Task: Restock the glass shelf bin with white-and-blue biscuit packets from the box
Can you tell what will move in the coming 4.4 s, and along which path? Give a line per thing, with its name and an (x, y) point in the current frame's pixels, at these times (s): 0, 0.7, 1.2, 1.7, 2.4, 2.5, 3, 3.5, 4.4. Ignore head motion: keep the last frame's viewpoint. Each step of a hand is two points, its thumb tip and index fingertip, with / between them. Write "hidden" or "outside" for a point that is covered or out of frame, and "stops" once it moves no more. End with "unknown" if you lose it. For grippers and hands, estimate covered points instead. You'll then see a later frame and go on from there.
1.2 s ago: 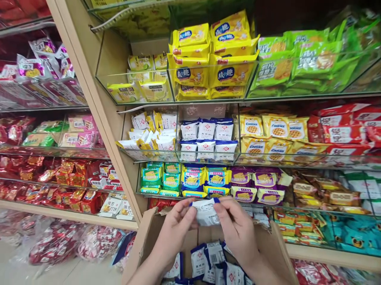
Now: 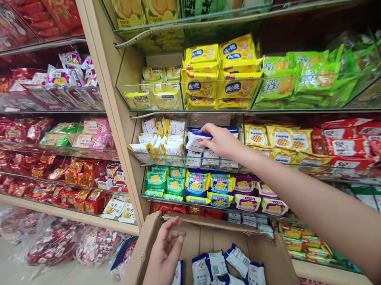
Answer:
white-and-blue biscuit packet: (197, 142) (194, 151) (196, 154) stops
white-and-blue biscuit packet: hidden hidden hidden hidden (211, 261) (210, 255) (215, 249) (227, 192) (195, 134)
left hand: (183, 234)/(177, 220) (192, 259)/(196, 255) unknown
right hand: (202, 142)/(201, 132) (192, 151)/(194, 146) (205, 235)/(203, 239) (217, 275)/(207, 248) (215, 257)/(209, 245) (217, 253)/(212, 244) (229, 252)/(226, 237) (232, 204)/(235, 185) (197, 132)/(198, 133)

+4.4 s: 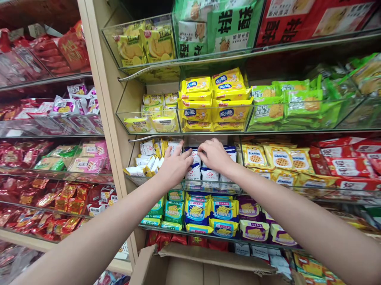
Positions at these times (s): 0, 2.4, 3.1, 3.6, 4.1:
white-and-blue biscuit packet: hidden outside outside outside (237, 277)
left hand: (191, 165)/(193, 162) outside outside outside outside/(213, 278)
right hand: (197, 154)/(198, 154) outside outside outside (243, 279)/(235, 258)

